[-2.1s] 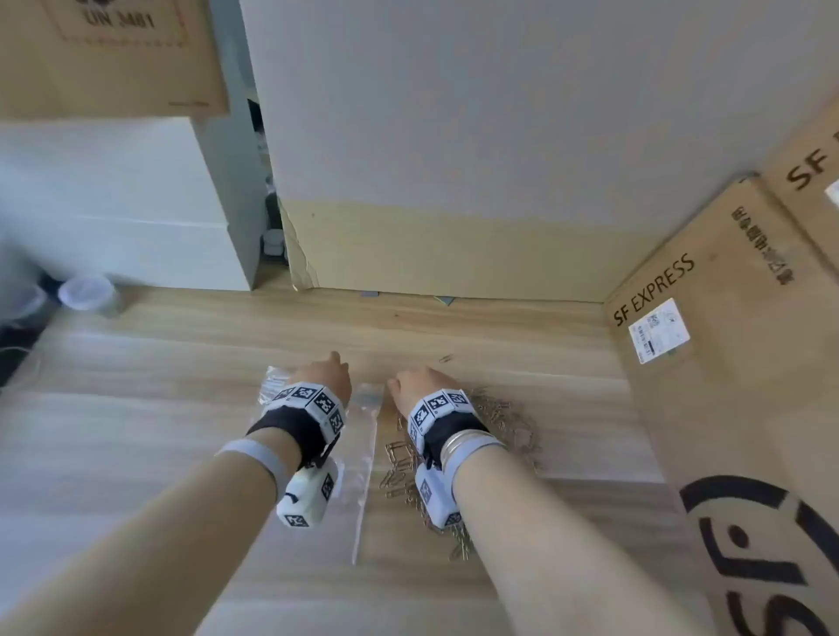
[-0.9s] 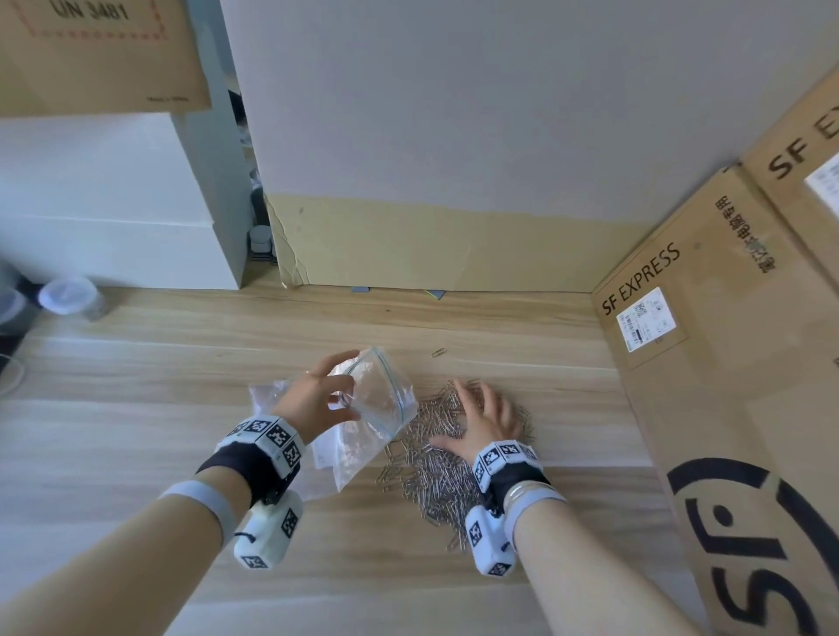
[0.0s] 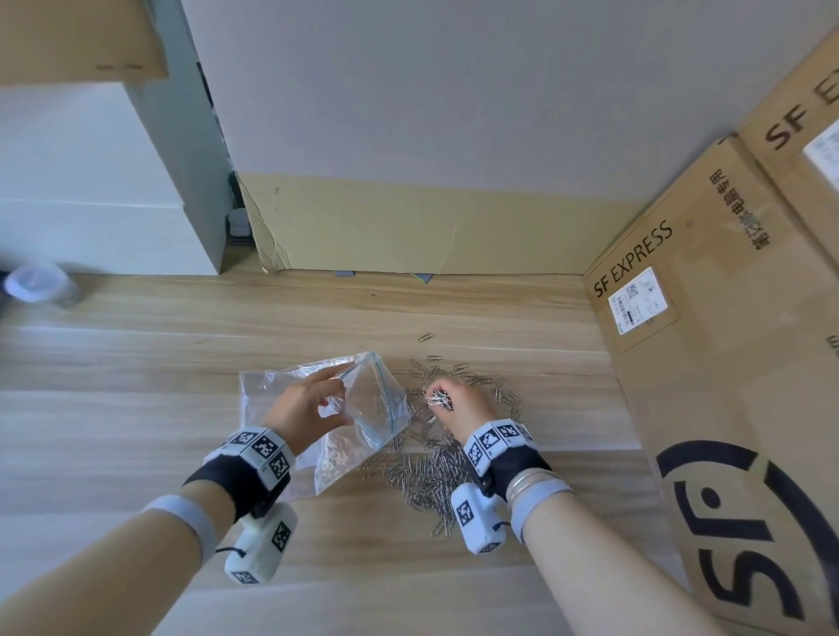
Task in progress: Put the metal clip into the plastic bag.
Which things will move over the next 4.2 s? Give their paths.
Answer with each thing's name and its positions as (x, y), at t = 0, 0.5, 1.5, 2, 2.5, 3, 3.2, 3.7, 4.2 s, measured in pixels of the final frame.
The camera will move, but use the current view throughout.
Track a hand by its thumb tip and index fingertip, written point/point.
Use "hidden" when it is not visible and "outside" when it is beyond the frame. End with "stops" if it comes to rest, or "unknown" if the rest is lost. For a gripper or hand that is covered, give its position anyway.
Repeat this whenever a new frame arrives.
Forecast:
transparent zip plastic bag: (346, 420) (333, 418) (342, 404) (346, 408) (345, 412) (345, 408) (342, 407) (328, 413) (337, 405)
pile of metal paper clips: (435, 462) (435, 462) (428, 466) (427, 463) (413, 457) stops
bunch of metal paper clips: (440, 399) (361, 385) hidden hidden hidden hidden hidden hidden hidden
bunch of metal paper clips: hidden hidden hidden hidden (432, 447) (443, 425) (441, 385) hidden hidden
left hand: (351, 421)/(340, 412) (351, 415)/(343, 396) (334, 396)/(326, 339) (336, 400)/(327, 341) (333, 401)/(325, 345) (333, 400)/(329, 356) (339, 402)/(332, 350) (335, 401)/(326, 345) (329, 400)/(317, 348)
right hand: (432, 400)/(428, 393) (348, 395)/(337, 375) (429, 424)/(407, 407) (442, 528)/(432, 435) (433, 462)/(419, 437) (428, 430)/(427, 423) (422, 389)/(421, 382) (335, 381)/(327, 370) (453, 387)/(463, 359)

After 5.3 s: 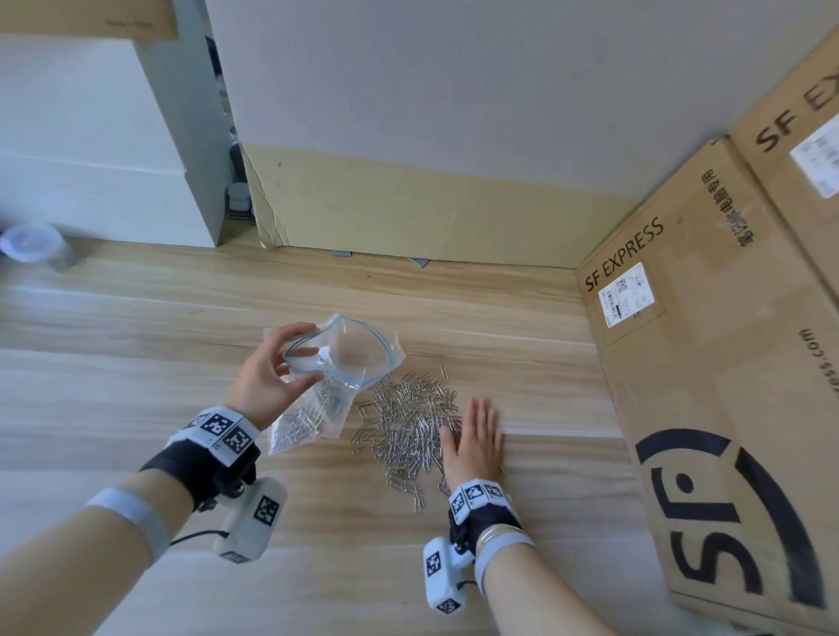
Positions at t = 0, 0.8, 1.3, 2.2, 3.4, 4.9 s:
pile of metal paper clips: (409, 426) (400, 425) (401, 428) (389, 431) (394, 437) (412, 444)
left hand: (323, 376)/(317, 329) (315, 377)/(306, 331) (317, 374)/(308, 325) (313, 371)/(301, 314) (318, 376)/(309, 330) (324, 374)/(314, 313)
right hand: (446, 423)/(475, 395) (401, 430)/(401, 397) (427, 405)/(417, 393) (366, 309)/(359, 313) (393, 424)/(392, 399) (410, 326)/(400, 329)

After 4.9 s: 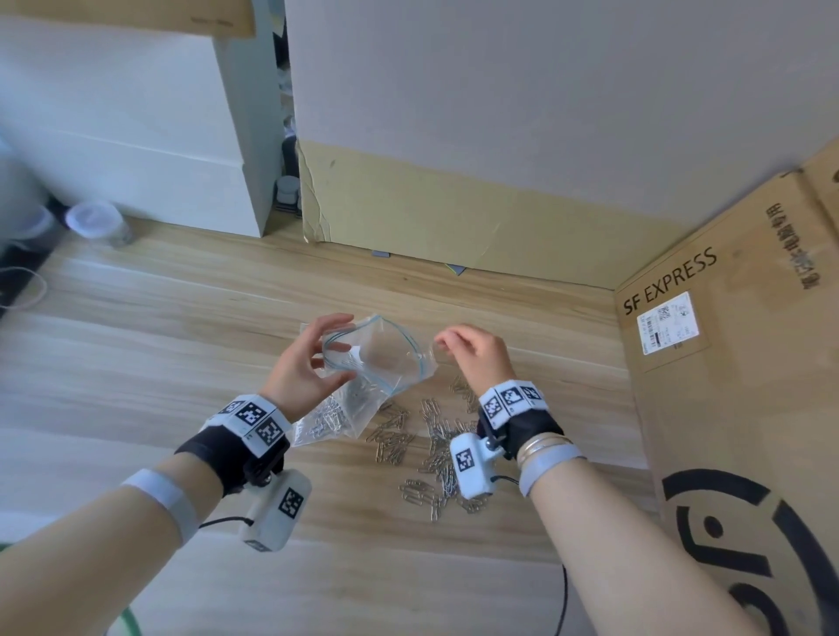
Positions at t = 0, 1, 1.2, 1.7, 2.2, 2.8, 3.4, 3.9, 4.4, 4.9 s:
pile of metal paper clips: (426, 452) (426, 452) (449, 457) (447, 454) (443, 450) (433, 439) (427, 438) (413, 439) stops
bunch of metal paper clips: hidden hidden hidden hidden hidden hidden (439, 435) (452, 430) (440, 346) hidden
left hand: (357, 375)/(356, 316) (367, 379)/(370, 323) (366, 381)/(369, 325) (366, 381)/(368, 326) (363, 381)/(366, 326) (362, 380)/(361, 325) (358, 379)/(358, 325) (358, 377)/(362, 325) (365, 379)/(366, 317) (357, 377)/(344, 298)
right hand: (445, 336)/(434, 338) (502, 437)/(496, 472) (482, 429)/(472, 455) (461, 449)/(459, 487) (452, 445)/(443, 471) (441, 440)/(433, 438) (432, 446)/(437, 414) (440, 431)/(440, 418) (424, 349)/(421, 345) (362, 361)/(352, 352)

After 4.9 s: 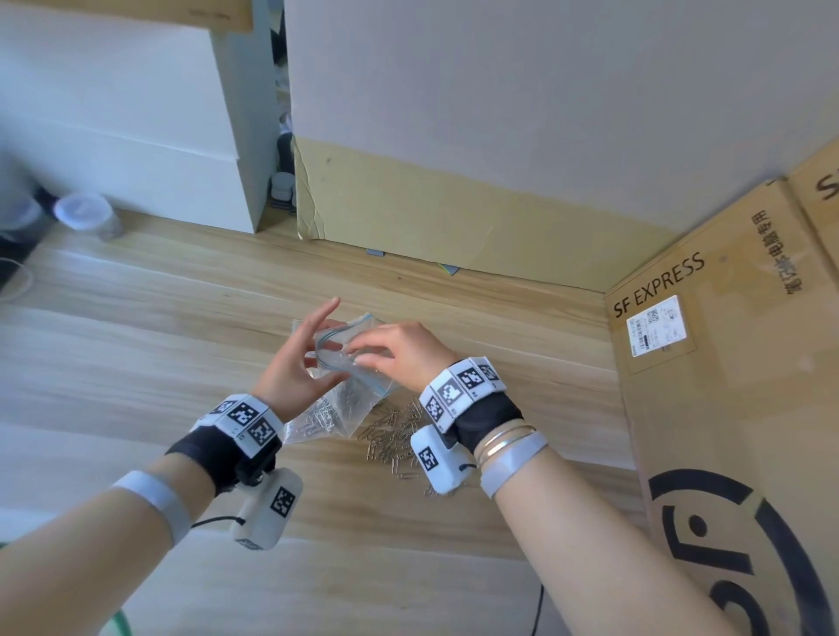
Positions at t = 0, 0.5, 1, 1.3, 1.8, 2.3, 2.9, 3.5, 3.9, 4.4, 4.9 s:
pile of metal paper clips: (395, 435) (395, 435) (417, 447) (410, 446) (413, 446) (413, 446) (413, 446) (413, 446) (413, 446) (413, 451) (437, 461)
bunch of metal paper clips: hidden hidden hidden hidden (416, 425) (427, 408) (369, 341) hidden hidden hidden hidden
left hand: (350, 374)/(339, 295) (334, 372)/(320, 297) (342, 372)/(330, 298) (343, 374)/(334, 301) (345, 374)/(337, 303) (344, 374)/(334, 301) (346, 372)/(334, 296) (338, 368)/(324, 294) (340, 365)/(329, 293) (345, 372)/(337, 301) (346, 376)/(337, 305)
right hand: (356, 359)/(346, 350) (395, 394)/(380, 377) (420, 437)/(418, 395) (404, 477)/(406, 407) (415, 434)/(410, 416) (426, 413)/(421, 401) (372, 344)/(364, 333) (428, 334)/(404, 330) (421, 397)/(403, 403) (377, 467)/(364, 443) (453, 505)/(416, 426)

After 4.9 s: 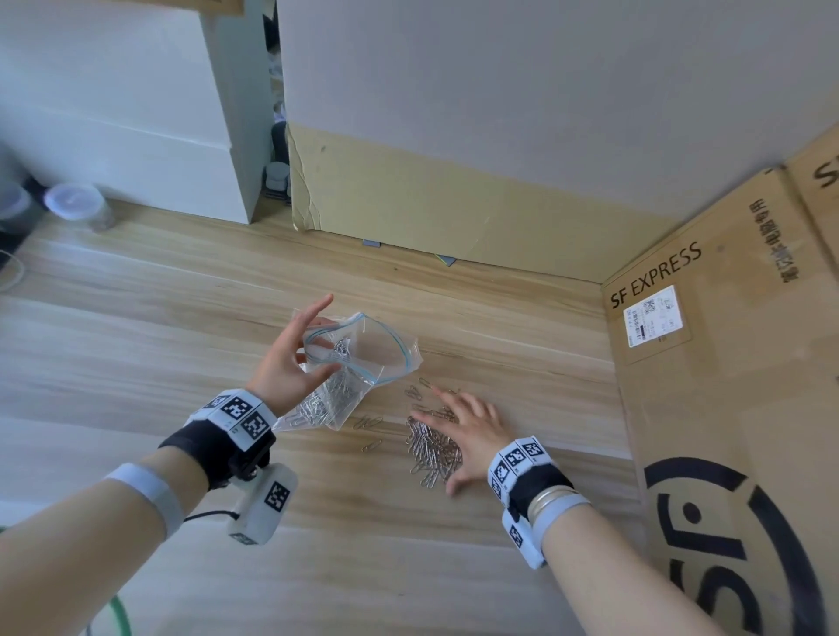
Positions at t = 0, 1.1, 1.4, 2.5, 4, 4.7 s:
pile of metal paper clips: (433, 449) (424, 442) (424, 442) (416, 447) stops
bunch of metal paper clips: hidden (440, 413) (456, 374) hidden hidden hidden
bunch of metal paper clips: hidden hidden hidden hidden (430, 436) (424, 351)
right hand: (449, 493)/(412, 415) (425, 418)/(418, 415) (435, 376)/(430, 377) (425, 428)/(414, 414) (426, 446)/(422, 433) (413, 354)/(405, 355)

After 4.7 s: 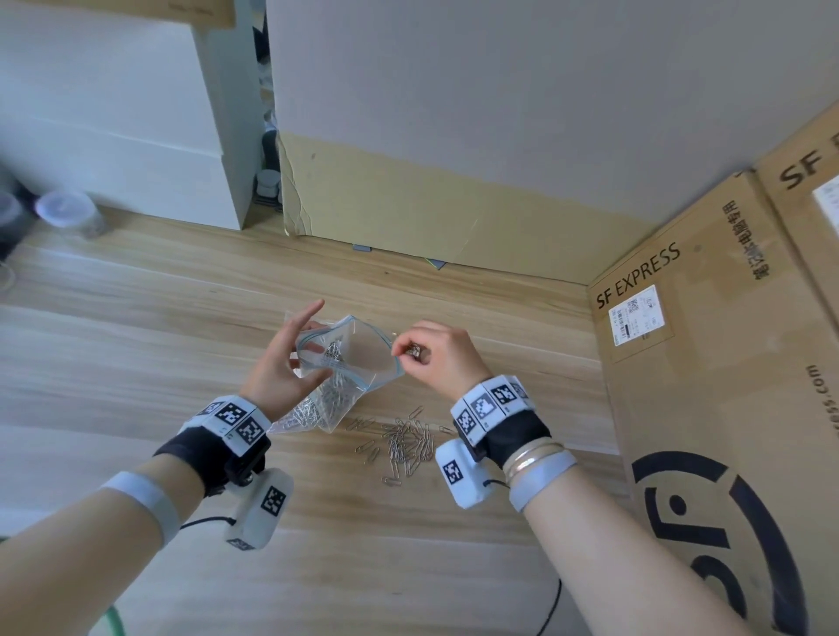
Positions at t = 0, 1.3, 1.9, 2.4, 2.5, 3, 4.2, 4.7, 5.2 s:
pile of metal paper clips: (405, 445) (399, 459) stops
bunch of metal paper clips: hidden (412, 444) (410, 447) (413, 432) (415, 431) (404, 351) hidden hidden hidden
left hand: (333, 370)/(324, 300) (321, 371)/(310, 306) (321, 373)/(311, 307) (319, 372)/(309, 307) (319, 374)/(309, 306) (327, 371)/(315, 301) (334, 374)/(325, 305) stops
right hand: (404, 355)/(396, 356) (401, 465)/(392, 436) (399, 462)/(397, 447) (400, 441)/(400, 437) (401, 440)/(401, 435) (388, 358)/(386, 355) (450, 420)/(447, 425) (411, 488)/(404, 423) (406, 451)/(407, 444)

